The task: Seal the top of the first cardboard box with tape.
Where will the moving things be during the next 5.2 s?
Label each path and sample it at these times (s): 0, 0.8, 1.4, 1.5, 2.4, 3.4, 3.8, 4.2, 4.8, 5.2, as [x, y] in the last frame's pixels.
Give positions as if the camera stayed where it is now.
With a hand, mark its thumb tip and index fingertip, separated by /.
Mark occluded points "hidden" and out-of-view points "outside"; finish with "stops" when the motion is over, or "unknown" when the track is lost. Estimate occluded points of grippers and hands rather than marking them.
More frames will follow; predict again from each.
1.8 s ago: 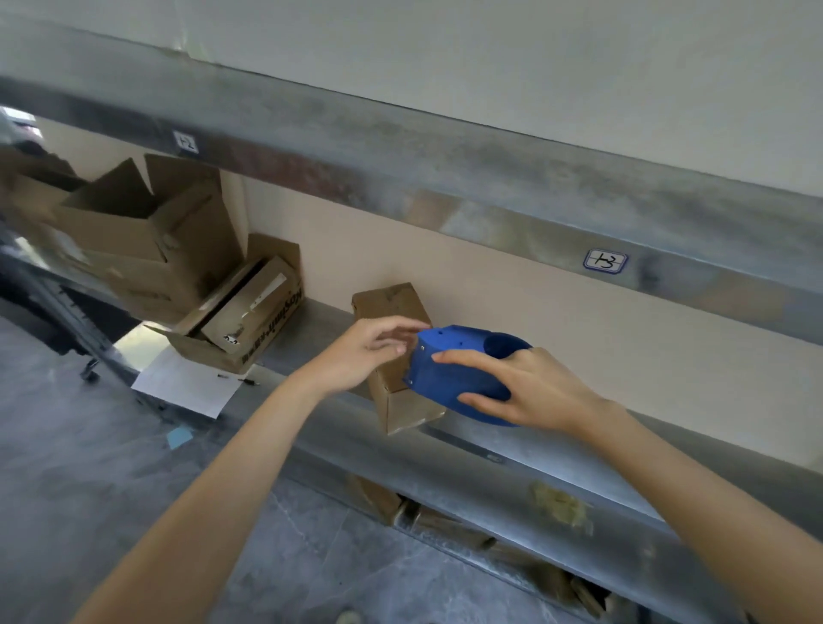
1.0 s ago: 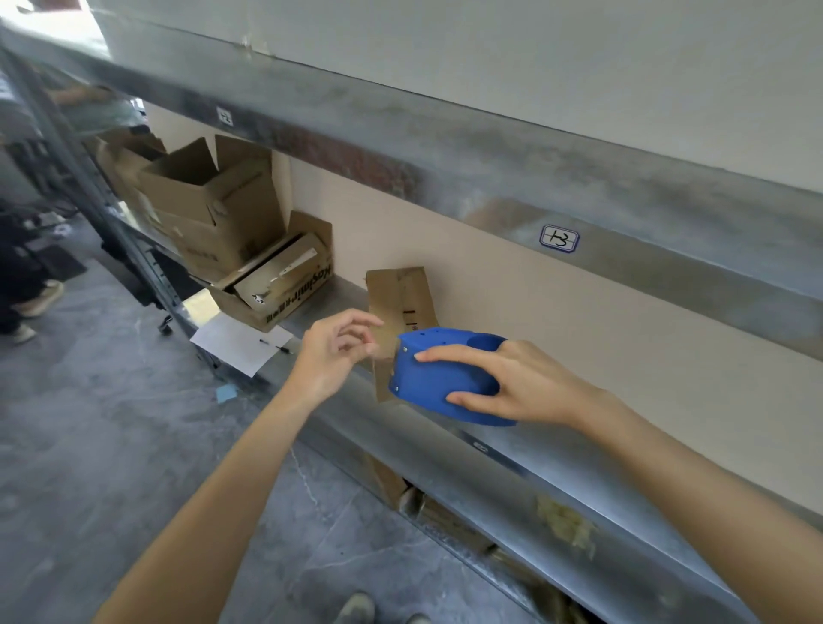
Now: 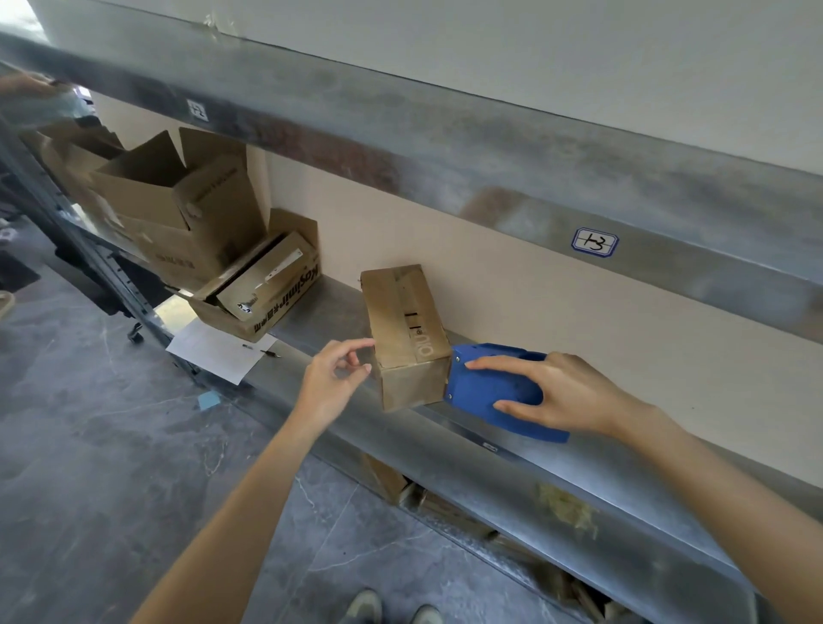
blue tape dispenser: [504, 389] [492, 382] [493, 388] [492, 388] [479, 383] [482, 376] [492, 381] [495, 381] [478, 370] [473, 363]
small closed cardboard box: [406, 337] [404, 334] [402, 335] [402, 335] [395, 333] [388, 329] stops
left hand: [368, 366]/[378, 341] [383, 362]/[383, 349] [383, 372]/[384, 338] [381, 366]/[384, 339] [393, 387]/[384, 330] [370, 379]/[369, 330] stops
right hand: [496, 397]/[467, 359] [490, 395]/[464, 348] [490, 397]/[466, 354] [488, 397]/[464, 354] [476, 391]/[449, 350] [486, 389]/[459, 350] [493, 393]/[466, 355] [499, 397]/[470, 357] [471, 374]/[447, 335] [451, 373]/[433, 337]

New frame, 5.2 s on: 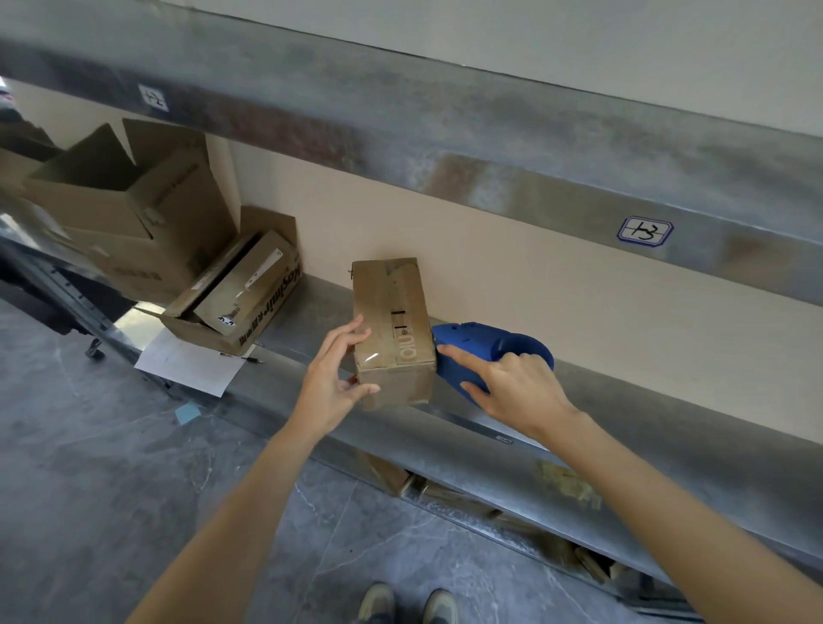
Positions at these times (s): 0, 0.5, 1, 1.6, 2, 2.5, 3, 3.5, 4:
blue tape dispenser: [491, 362] [507, 358] [507, 357] [525, 359] stops
left hand: [379, 388]/[373, 335] [382, 389]/[370, 336] [391, 389]/[375, 332] [388, 377]/[376, 328] [389, 363]/[377, 330] [371, 357]/[376, 328] [369, 358]/[375, 327] [361, 358]/[373, 328] [386, 355]/[377, 329]
right hand: [465, 372]/[443, 336] [496, 361]/[499, 322] [491, 363]/[505, 319] [417, 371]/[416, 330] [413, 358]/[414, 333] [425, 342]/[417, 333] [440, 341]/[419, 329] [441, 343]/[421, 330] [420, 344]/[418, 328]

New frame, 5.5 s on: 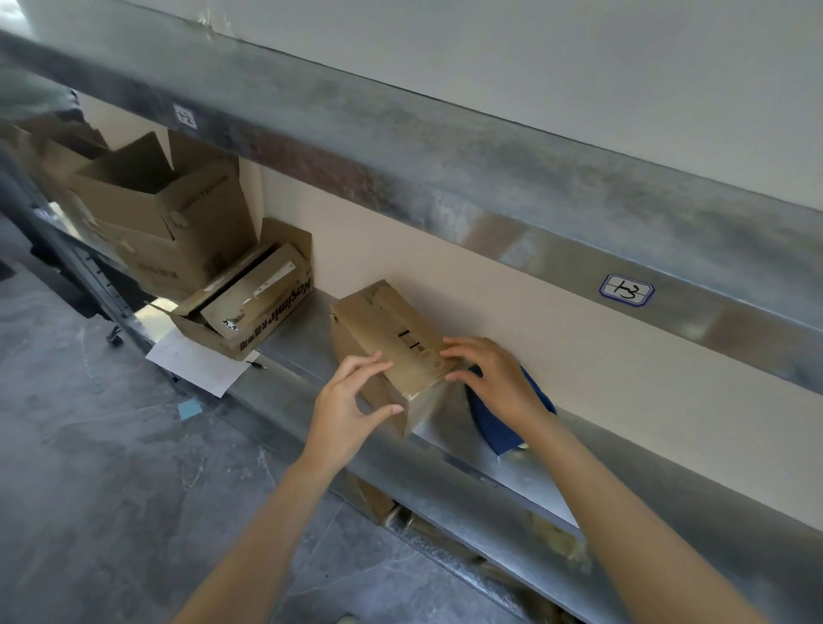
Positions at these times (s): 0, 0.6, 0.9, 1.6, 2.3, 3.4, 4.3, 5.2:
small closed cardboard box: [391, 355] [411, 354] [414, 355] [402, 350] [386, 348] [365, 358] [363, 347] [366, 343]
left hand: [406, 410]/[394, 361] [443, 400]/[412, 369] [426, 405]/[403, 371] [401, 400]/[384, 359] [404, 387]/[382, 361] [338, 383]/[326, 343] [326, 354]/[310, 319] [376, 373]/[353, 323]
right hand: [446, 373]/[438, 351] [448, 378]/[449, 346] [441, 382]/[443, 353] [421, 381]/[414, 342] [411, 380]/[411, 347] [389, 396]/[387, 367] [422, 393]/[420, 350] [405, 389]/[406, 345]

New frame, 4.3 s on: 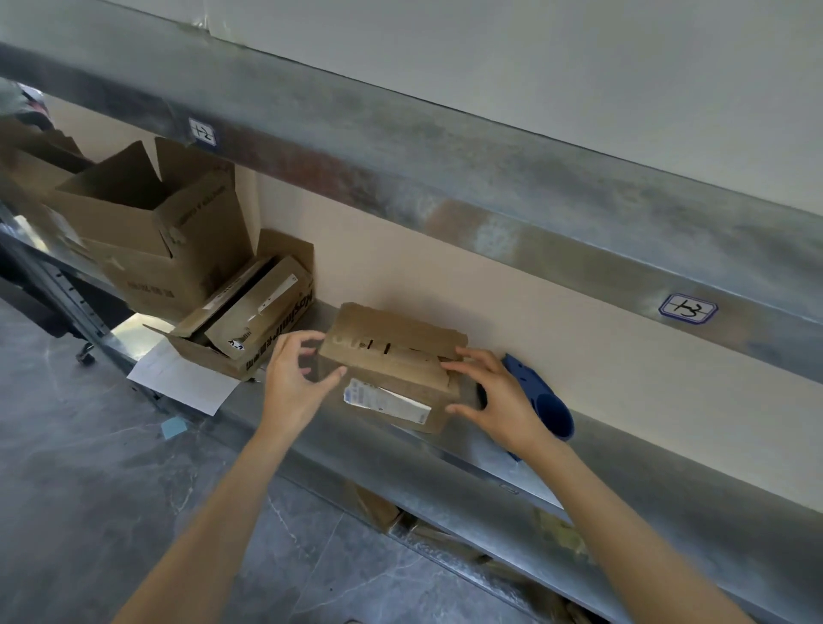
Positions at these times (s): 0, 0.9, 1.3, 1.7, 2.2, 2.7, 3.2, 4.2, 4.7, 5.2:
blue tape dispenser: [536, 400] [536, 400] [536, 400] [516, 408] [523, 407] [529, 405] [524, 366] [465, 391] [507, 407] [538, 429]
left hand: [344, 372]/[326, 336] [399, 389]/[371, 338] [382, 374]/[359, 334] [382, 382]/[356, 339] [372, 391]/[346, 351] [378, 390]/[353, 352] [397, 377]/[382, 335] [384, 367]/[408, 361] [329, 390]/[334, 386] [371, 412]/[371, 410]
right hand: [446, 406]/[441, 363] [430, 404]/[428, 359] [485, 375]/[490, 345] [511, 412]/[521, 375] [511, 418]/[512, 372] [527, 413]/[506, 365] [500, 373]/[502, 324] [454, 412]/[426, 360] [496, 414]/[471, 366] [531, 439]/[508, 388]

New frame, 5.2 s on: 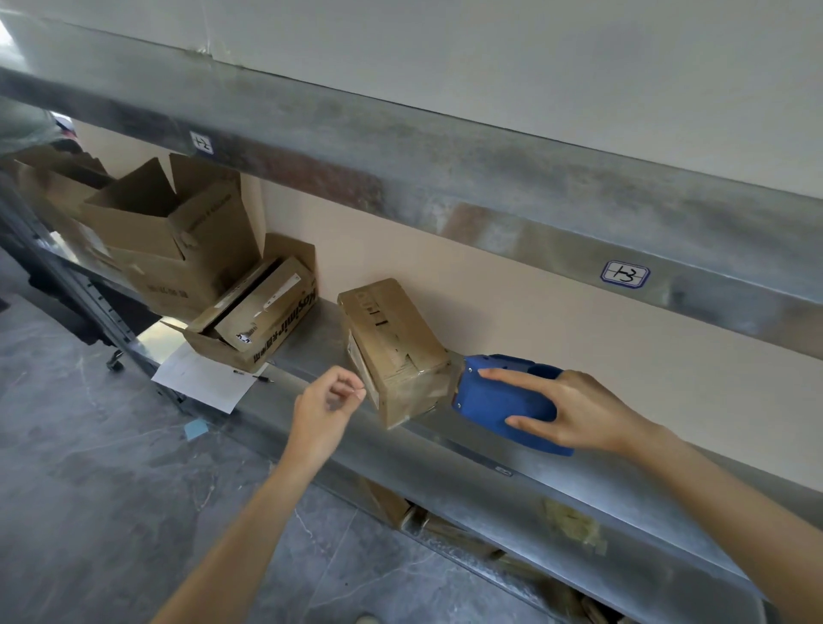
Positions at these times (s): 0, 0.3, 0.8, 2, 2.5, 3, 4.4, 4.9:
blue tape dispenser: [513, 401] [514, 399] [508, 397] [506, 391] [502, 384] [466, 384] [468, 368] [461, 370]
small closed cardboard box: [393, 351] [393, 351] [393, 351] [389, 346] [388, 347] [374, 344] stops
left hand: [364, 393]/[363, 392] [368, 388]/[369, 385] [379, 390]/[385, 359] [381, 384]/[381, 366] [403, 405]/[385, 354] [365, 402]/[359, 352] stops
right hand: [511, 414]/[486, 365] [509, 413]/[487, 364] [506, 412]/[486, 364] [502, 403]/[481, 355] [499, 396]/[471, 350] [464, 401]/[438, 356] [451, 378]/[435, 329] [442, 377]/[434, 332]

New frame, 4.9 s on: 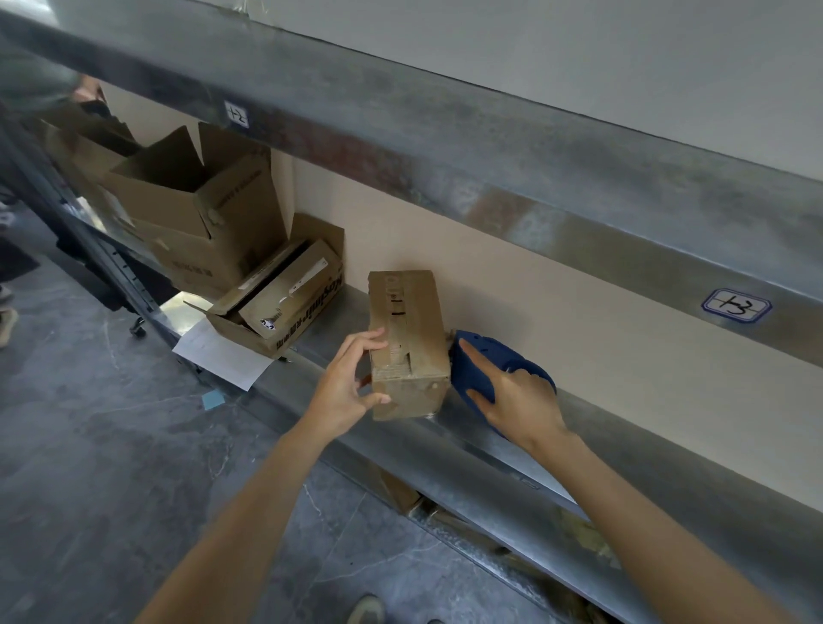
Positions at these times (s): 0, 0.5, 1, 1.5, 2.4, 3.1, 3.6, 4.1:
blue tape dispenser: [499, 380] [522, 391] [527, 392] [524, 394] [543, 390] stops
left hand: [392, 399]/[388, 347] [393, 398]/[388, 347] [393, 399]/[389, 347] [397, 402]/[389, 346] [393, 377]/[389, 341] [378, 367]/[388, 341] [374, 372]/[390, 343] [374, 365]/[388, 343]
right hand: [474, 383]/[470, 334] [513, 393]/[526, 349] [507, 406]/[525, 355] [510, 386]/[524, 339] [421, 377]/[429, 344] [439, 361]/[430, 340] [448, 370]/[431, 343] [447, 359]/[433, 344]

